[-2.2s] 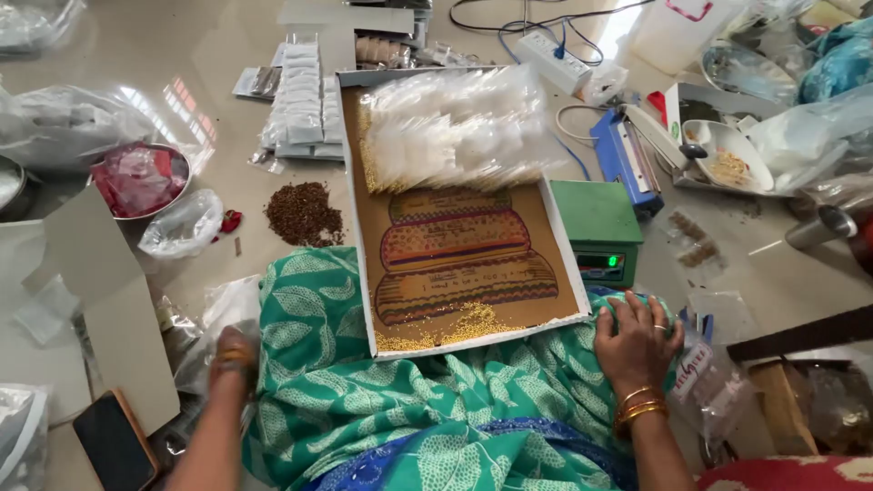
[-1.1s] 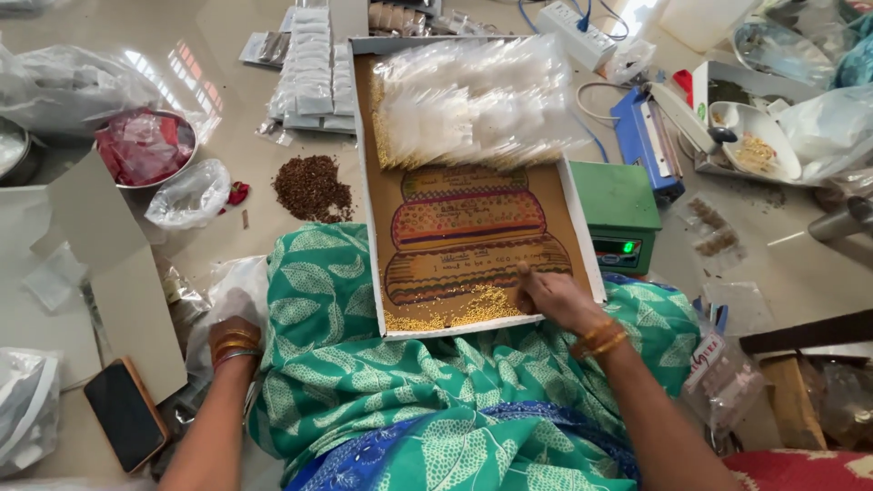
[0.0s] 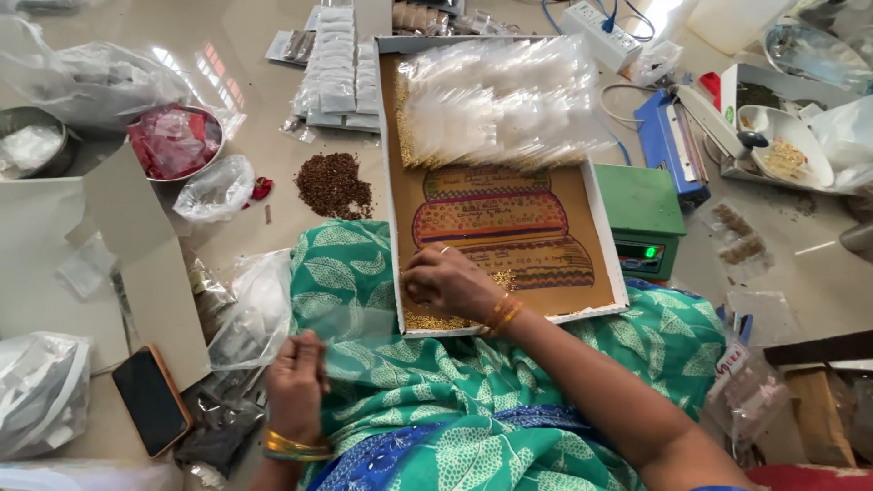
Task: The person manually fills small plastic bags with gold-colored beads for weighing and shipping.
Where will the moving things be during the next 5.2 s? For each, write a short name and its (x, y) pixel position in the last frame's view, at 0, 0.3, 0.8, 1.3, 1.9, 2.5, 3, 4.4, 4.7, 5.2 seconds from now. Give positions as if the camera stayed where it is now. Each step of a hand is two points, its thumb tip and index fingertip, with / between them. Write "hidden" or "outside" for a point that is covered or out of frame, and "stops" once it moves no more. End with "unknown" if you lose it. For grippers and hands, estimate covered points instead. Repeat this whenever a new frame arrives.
small clear plastic bag: (348, 331) (357, 354) (360, 353) (362, 359) (404, 339) (410, 332) hidden (339, 337) (341, 340) (342, 344)
loose gold beads: (461, 314) (473, 297) (466, 310) (462, 311) (486, 293) (486, 293) (486, 293) (458, 313) stops
left hand: (307, 336)/(320, 350) (322, 348)/(333, 363) (326, 345)/(335, 360) (327, 351)/(336, 365) (373, 330)/(384, 323) (387, 344)/(384, 339) (421, 311)/(402, 283) (305, 319)/(330, 328) (307, 323)/(332, 332) (307, 326)/(333, 334)
right hand: (414, 292)/(407, 283) (415, 327)/(413, 323) (485, 307)/(457, 291) (476, 310)/(442, 296) (435, 352)/(427, 335) (420, 377)/(417, 355) (410, 389)/(411, 303) (471, 317)/(453, 298) (473, 325)/(448, 321) (476, 300)/(459, 294)

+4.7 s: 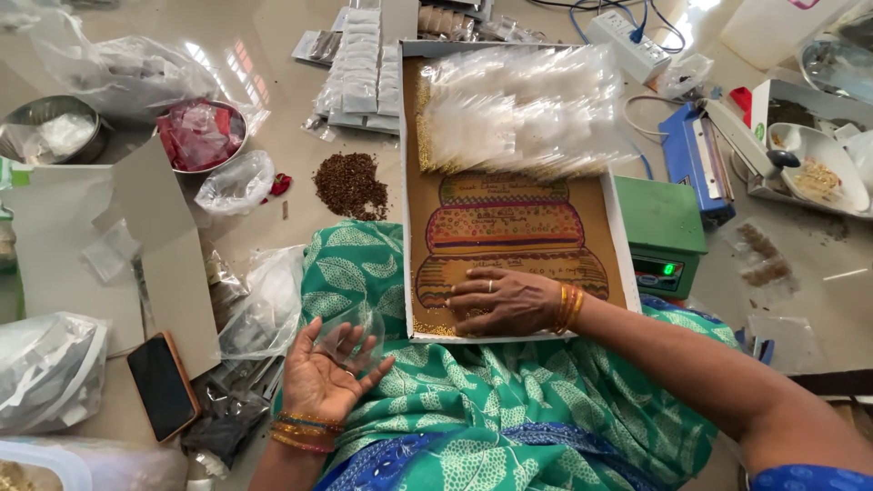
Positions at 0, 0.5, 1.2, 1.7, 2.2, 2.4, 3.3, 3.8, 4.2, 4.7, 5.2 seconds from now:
small clear plastic bag: (349, 340) (350, 344) (378, 348) (379, 343) (380, 338) (377, 345) (381, 353) stops
loose gold beads: (461, 323) (461, 321) (479, 308) (479, 308) (467, 318) (461, 326) (472, 316) (480, 303) (478, 297) (462, 324) (458, 324)
left hand: (317, 321)/(341, 331) (317, 324)/(342, 334) (351, 316)/(387, 333) (350, 310)/(388, 330) (350, 312)/(387, 332) (351, 316)/(388, 336) (355, 321)/(392, 341) stops
right hand: (481, 333)/(456, 327) (486, 307)/(469, 301) (554, 344)/(558, 334) (539, 350)/(541, 338) (493, 327)/(476, 315) (476, 344)/(442, 328) (467, 272)/(447, 240) (422, 325)/(413, 302) (450, 348)/(446, 340) (471, 345)/(440, 333) (465, 322)/(433, 298)

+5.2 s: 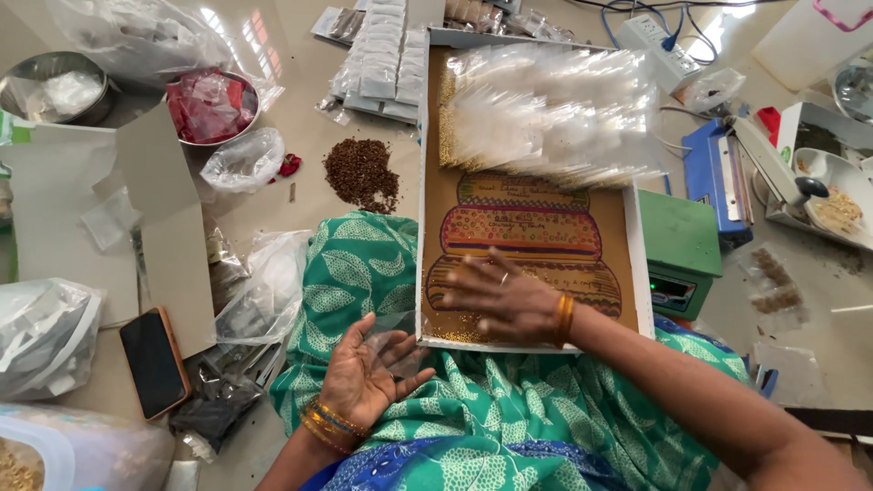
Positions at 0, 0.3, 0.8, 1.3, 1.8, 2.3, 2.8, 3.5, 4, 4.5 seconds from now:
small clear plastic bag: (391, 346) (391, 348) (391, 350) (388, 347) (394, 344) (398, 328) (470, 296) (408, 316) (389, 320) (394, 324)
loose gold beads: (471, 323) (474, 323) (477, 321) (516, 270) (508, 292) (505, 326) (517, 337) (487, 332) (502, 318) (471, 323)
left hand: (365, 316)/(399, 336) (364, 316)/(399, 339) (364, 318)/(401, 340) (363, 316)/(399, 337) (366, 313)/(402, 333) (369, 294)/(396, 314) (443, 259)/(465, 282) (369, 292)/(393, 307) (353, 301)/(381, 317) (359, 302)/(388, 317)
right hand: (479, 322)/(448, 296) (473, 315)/(446, 280) (469, 308)/(445, 272) (535, 279)/(544, 226) (501, 276)/(490, 240) (539, 288)/(529, 280) (509, 282)/(504, 265) (497, 321)/(502, 275) (562, 326)/(568, 320) (485, 313)/(483, 308)

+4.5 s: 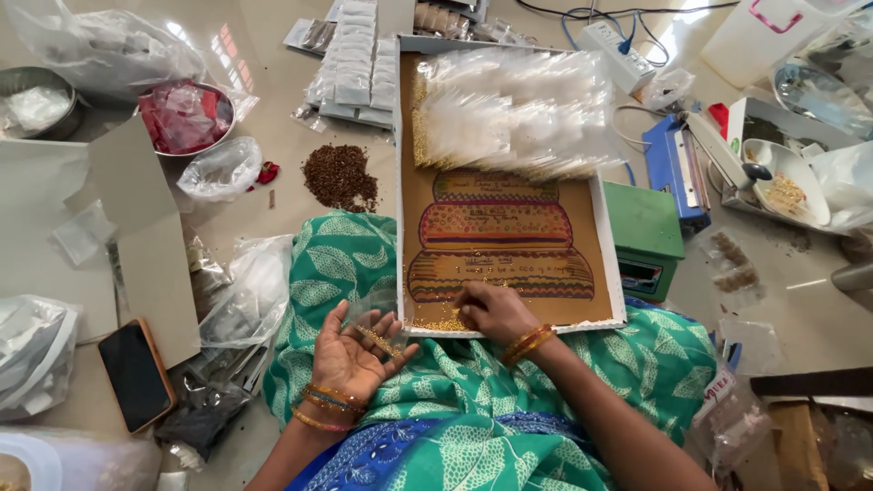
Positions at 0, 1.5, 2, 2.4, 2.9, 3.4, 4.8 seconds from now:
small clear plastic bag: (378, 323) (382, 327) (385, 327) (387, 326) (416, 314) (429, 311) (376, 342)
loose gold beads: (453, 319) (449, 321) (448, 323) (452, 327) (462, 328) (472, 317) (472, 317)
left hand: (343, 304)/(371, 317) (345, 307)/(376, 318) (349, 306)/(381, 319) (350, 306)/(383, 319) (378, 290)/(411, 301) (395, 283)/(423, 301) (338, 312)/(364, 328)
right hand: (466, 308)/(463, 304) (431, 289)/(421, 284) (431, 328)/(417, 324) (466, 332)/(464, 330) (485, 333)/(476, 325) (472, 282)/(469, 272) (498, 307)/(500, 306)

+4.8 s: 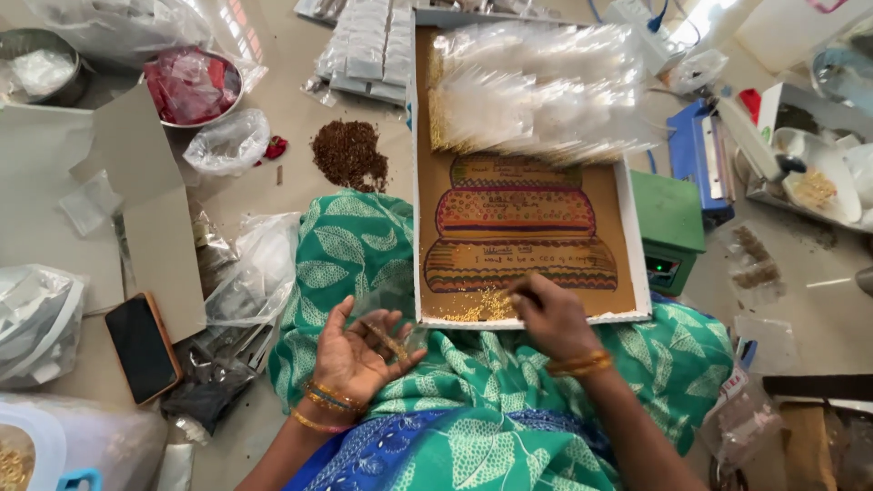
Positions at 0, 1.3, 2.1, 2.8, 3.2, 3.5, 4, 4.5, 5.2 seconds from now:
loose gold beads: (484, 306) (484, 306) (485, 307) (471, 314) (471, 316) (470, 318) (459, 319) (463, 321) (477, 318)
left hand: (349, 297)/(376, 315) (339, 316)/(369, 332) (346, 313)/(379, 329) stops
right hand: (514, 299)/(515, 297) (495, 372)/(472, 353) (512, 330)/(494, 323) (500, 322)/(482, 311) (502, 325)/(486, 319) (509, 325)/(492, 326) (482, 315)/(451, 309) (473, 321)/(445, 316) (499, 309)/(484, 305)

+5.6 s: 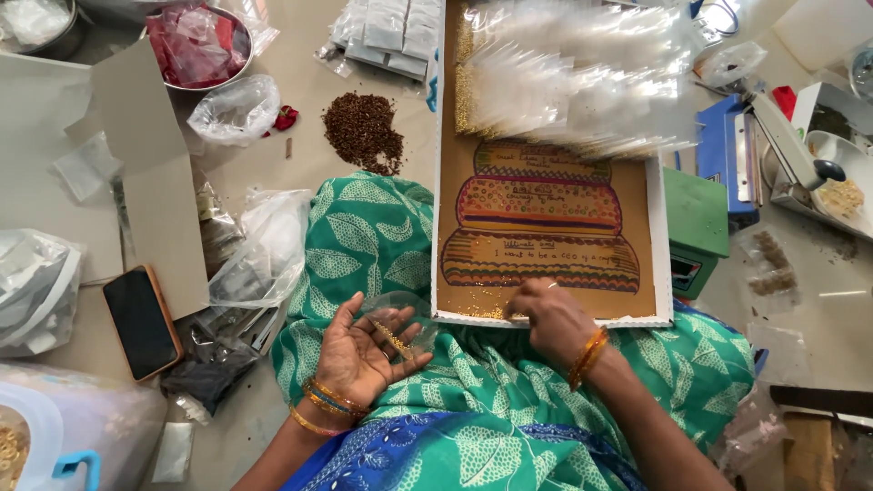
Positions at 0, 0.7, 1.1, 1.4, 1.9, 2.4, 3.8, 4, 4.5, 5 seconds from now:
right hand: (535, 316)/(508, 313) (538, 304)/(518, 304) (517, 301)/(512, 299) (513, 296)/(506, 294) (511, 303)/(505, 303) (557, 283)/(556, 281) (627, 302)/(618, 308) (649, 324)/(637, 330) (552, 375)/(547, 371) (543, 385)/(540, 376)

